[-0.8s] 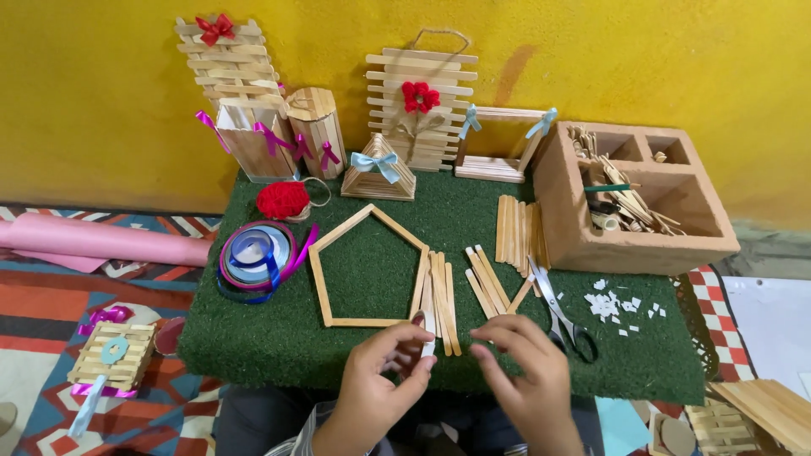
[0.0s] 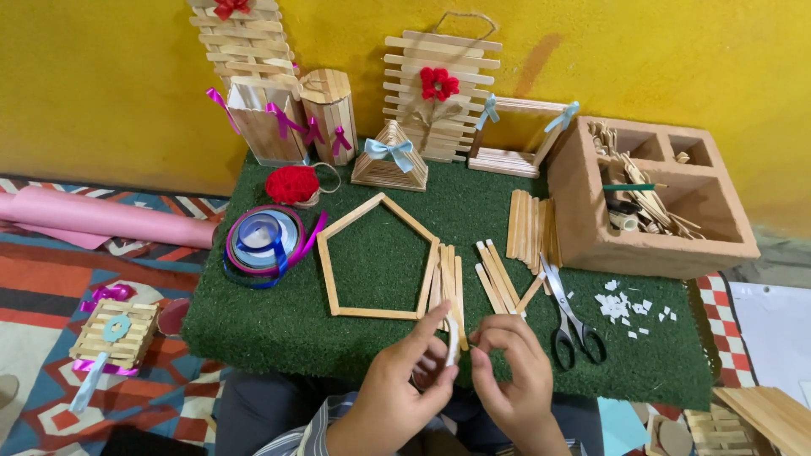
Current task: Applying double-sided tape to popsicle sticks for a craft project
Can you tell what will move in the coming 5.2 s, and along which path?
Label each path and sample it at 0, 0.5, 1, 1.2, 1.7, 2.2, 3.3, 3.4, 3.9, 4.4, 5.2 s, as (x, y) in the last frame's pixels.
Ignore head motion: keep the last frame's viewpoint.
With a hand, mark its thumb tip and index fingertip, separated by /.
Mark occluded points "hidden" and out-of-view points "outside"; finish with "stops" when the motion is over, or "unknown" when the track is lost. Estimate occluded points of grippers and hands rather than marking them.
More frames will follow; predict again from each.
white double-sided tape roll: (447, 342) (378, 291) (401, 300) (400, 298) (412, 302) (416, 304) (410, 297) (415, 297) (423, 301) (423, 299) (412, 301)
wooden popsicle stick: (460, 301) (449, 301) (429, 323) (427, 314) (457, 326) (462, 330) (482, 314) stops
left hand: (448, 378)/(451, 302) (400, 326)/(401, 290) (425, 330)/(418, 304) (416, 339)/(421, 311) (438, 351)/(454, 325) (437, 355)/(456, 331) (433, 337)/(422, 281) (434, 337)/(429, 287) (443, 348)/(450, 305) (442, 347)/(447, 301) (421, 327)/(421, 297)
right hand: (472, 356)/(477, 351) (467, 336)/(481, 321) (436, 370)/(456, 355) (460, 344)/(469, 338) (470, 335)/(469, 324) (466, 329)/(483, 316) (483, 332)/(490, 322) (488, 324)/(491, 316) (455, 353)/(454, 324) (459, 356)/(452, 323) (577, 355)/(593, 323)

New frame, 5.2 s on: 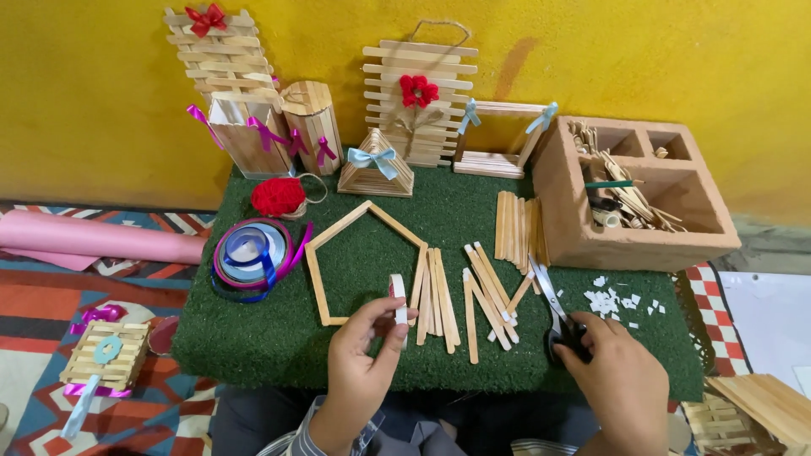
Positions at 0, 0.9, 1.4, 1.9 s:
white double-sided tape roll: (397, 307) (400, 328) (404, 332) (402, 337)
black-handled scissors: (556, 313) (456, 350) (459, 359) (460, 360)
left hand: (407, 331)/(405, 302) (411, 369)/(421, 342) (418, 379)/(431, 354) (420, 381)/(432, 354)
right hand: (564, 351)/(578, 319) (471, 395)/(471, 344) (480, 391)/(472, 347) (480, 379)/(476, 349)

